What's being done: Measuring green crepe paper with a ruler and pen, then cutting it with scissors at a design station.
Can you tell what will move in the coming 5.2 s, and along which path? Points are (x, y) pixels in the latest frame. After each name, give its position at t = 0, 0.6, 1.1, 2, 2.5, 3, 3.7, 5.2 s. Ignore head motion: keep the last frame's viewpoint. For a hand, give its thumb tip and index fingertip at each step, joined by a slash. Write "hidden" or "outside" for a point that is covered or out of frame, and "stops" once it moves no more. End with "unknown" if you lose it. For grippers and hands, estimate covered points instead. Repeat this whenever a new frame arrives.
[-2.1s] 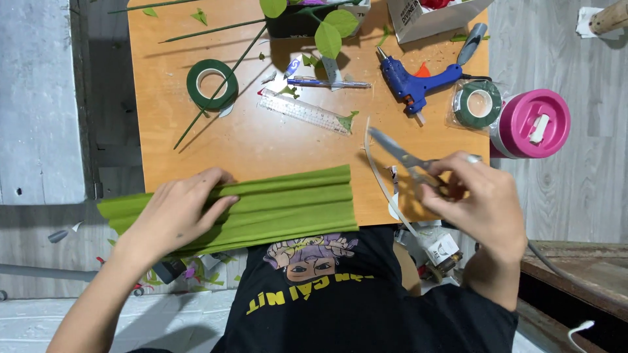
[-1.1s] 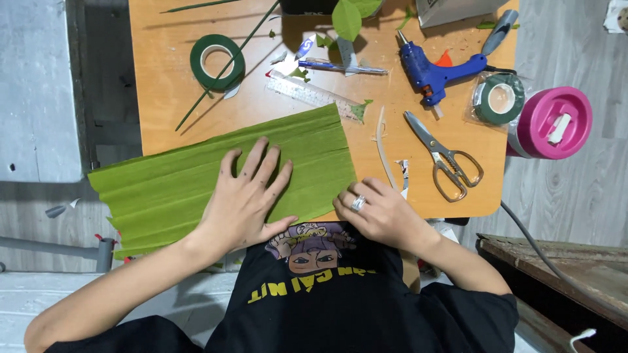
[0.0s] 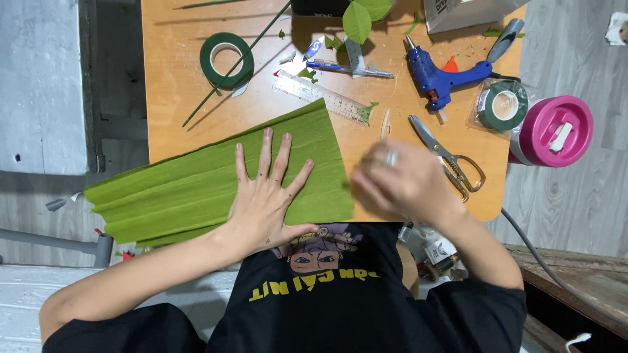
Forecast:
green crepe paper sheet: (226, 181) (222, 178) (231, 165) (232, 165) (233, 161) (223, 160) stops
clear plastic ruler: (322, 98) (342, 92) (374, 174) (368, 178) (366, 180) (363, 175) (358, 178) (390, 159)
translucent glue stick: (386, 127) (386, 127) (386, 127) (386, 127) (386, 127) (392, 126) (404, 120) (404, 120)
left hand: (318, 230)/(314, 159) (313, 211)/(312, 162) (329, 202)/(317, 137) (321, 196)/(336, 130) (340, 201)/(353, 137) (325, 206)/(347, 137) (326, 209)/(322, 153) (327, 205)/(330, 148)
right hand: (353, 175)/(369, 180) (360, 118)/(353, 101) (365, 190)/(367, 162) (351, 212)/(349, 196) (364, 188)/(365, 171) (360, 185)/(368, 166) (357, 186)/(351, 166) (397, 174)/(387, 157)

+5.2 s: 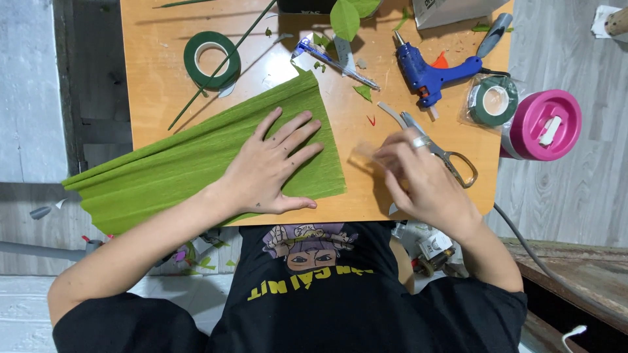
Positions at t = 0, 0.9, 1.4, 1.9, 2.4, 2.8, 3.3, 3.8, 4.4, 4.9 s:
clear plastic ruler: (383, 157) (357, 164) (361, 163) (366, 175) stops
translucent glue stick: (396, 117) (396, 117) (396, 117) (396, 117) (396, 117) (394, 148) (388, 151) stops
left hand: (320, 206)/(322, 147) (321, 206)/(330, 137) (321, 201)/(345, 153) (327, 202)/(340, 132) (333, 202)/(341, 133) (332, 206)/(357, 149) stops
right hand: (390, 172)/(379, 156) (339, 202)/(335, 191) (341, 207)/(336, 193) (345, 204)/(342, 187) (348, 202)/(346, 188) stops

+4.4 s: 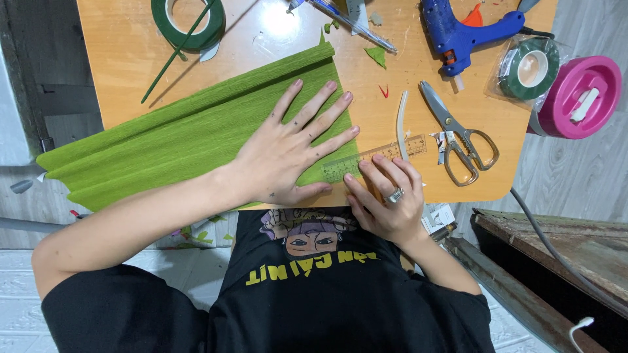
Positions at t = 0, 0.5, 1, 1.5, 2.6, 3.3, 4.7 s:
left hand: (334, 194)/(364, 128) (334, 193)/(364, 129) (334, 193)/(364, 128) (334, 193)/(363, 128) (341, 178)/(363, 127) (340, 174)/(338, 92) (339, 176)/(340, 92)
right hand: (350, 192)/(347, 178) (351, 192)/(348, 178) (351, 193)/(348, 178) (348, 189)/(345, 176) (344, 186)/(341, 176) (344, 185)/(341, 176) (383, 176)/(381, 168)

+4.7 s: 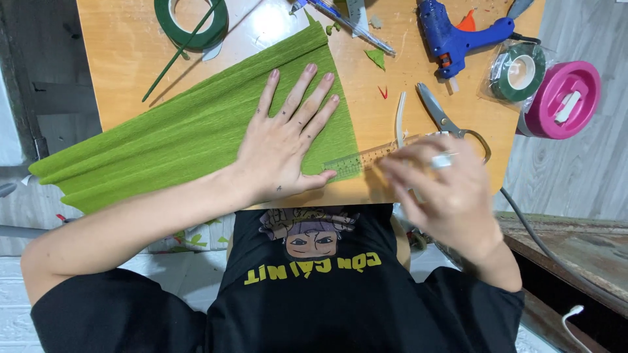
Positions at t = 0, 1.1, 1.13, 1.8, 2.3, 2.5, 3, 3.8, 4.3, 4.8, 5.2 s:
blue ballpoint pen: (349, 25) (350, 36) (355, 35) (479, 118) (423, 150) (387, 144) (368, 137) (357, 133) stops
right hand: (387, 173)/(384, 165) (395, 43)/(385, 18) (397, 47)/(390, 27) (580, 122)/(460, 149) (456, 105)/(391, 141) (370, 129)/(347, 148) (328, 156)/(329, 156) (322, 157)/(327, 153) stops

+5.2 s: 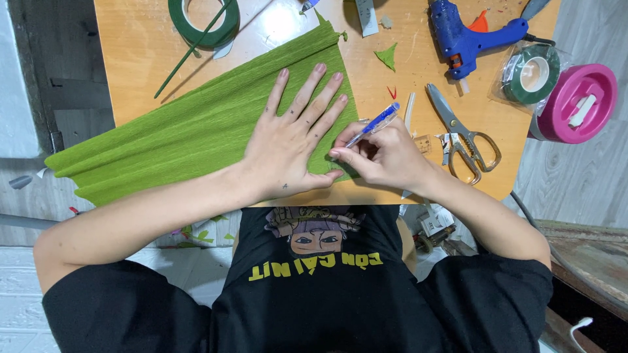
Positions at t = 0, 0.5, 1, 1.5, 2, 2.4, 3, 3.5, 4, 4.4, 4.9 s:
green crepe paper sheet: (214, 128) (214, 128) (214, 128) (214, 128) (219, 128) (223, 129) (223, 126) (224, 126) (229, 123) stops
clear plastic ruler: (381, 157) (381, 157) (376, 163) (377, 167) (387, 99) (369, 132) (348, 135) (323, 132) stops
blue ballpoint pen: (366, 131) (368, 131) (410, 161) (413, 165) (459, 97) (396, 139) (380, 144) stops
left hand: (348, 176)/(350, 92) (348, 176)/(351, 92) (349, 174)/(349, 92) (336, 175)/(349, 94) (340, 177)/(355, 104) (352, 189)/(354, 89) (348, 190)/(357, 94) (338, 176)/(332, 99) (341, 180)/(321, 103) stops
right hand: (330, 154)/(336, 153) (330, 153)/(336, 153) (367, 152)/(357, 147) (380, 173)/(383, 165) (402, 108)/(433, 87) (371, 138)/(372, 135) (354, 150)/(360, 135) (354, 141)/(359, 132) (356, 135)/(359, 131) stops

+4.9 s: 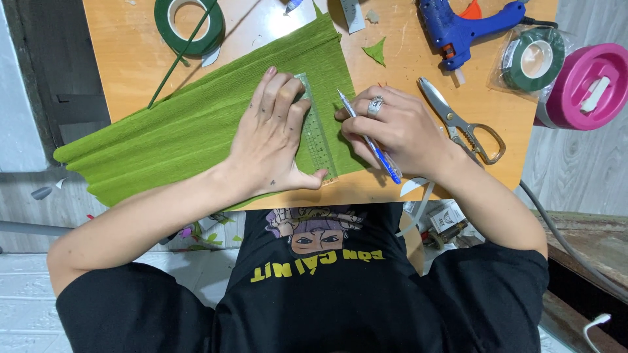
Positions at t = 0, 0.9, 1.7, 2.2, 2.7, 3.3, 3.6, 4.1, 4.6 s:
green crepe paper sheet: (216, 128) (216, 128) (216, 128) (213, 129) (210, 131) (205, 142) stops
clear plastic ruler: (315, 128) (316, 128) (315, 128) (315, 129) (314, 131) (309, 140) stops
left hand: (332, 174)/(304, 106) (333, 174)/(305, 107) (331, 175)/(304, 107) (331, 176)/(304, 106) (332, 176)/(303, 103) (324, 184)/(308, 103) (322, 190)/(305, 107) stops
right hand: (340, 133)/(347, 130) (340, 135)/(346, 131) (340, 151)/(344, 130) (343, 149)/(342, 129) (336, 149)/(336, 127) (331, 171)/(324, 110) (332, 170)/(324, 111) (336, 187)/(322, 109) (336, 186)/(320, 110)

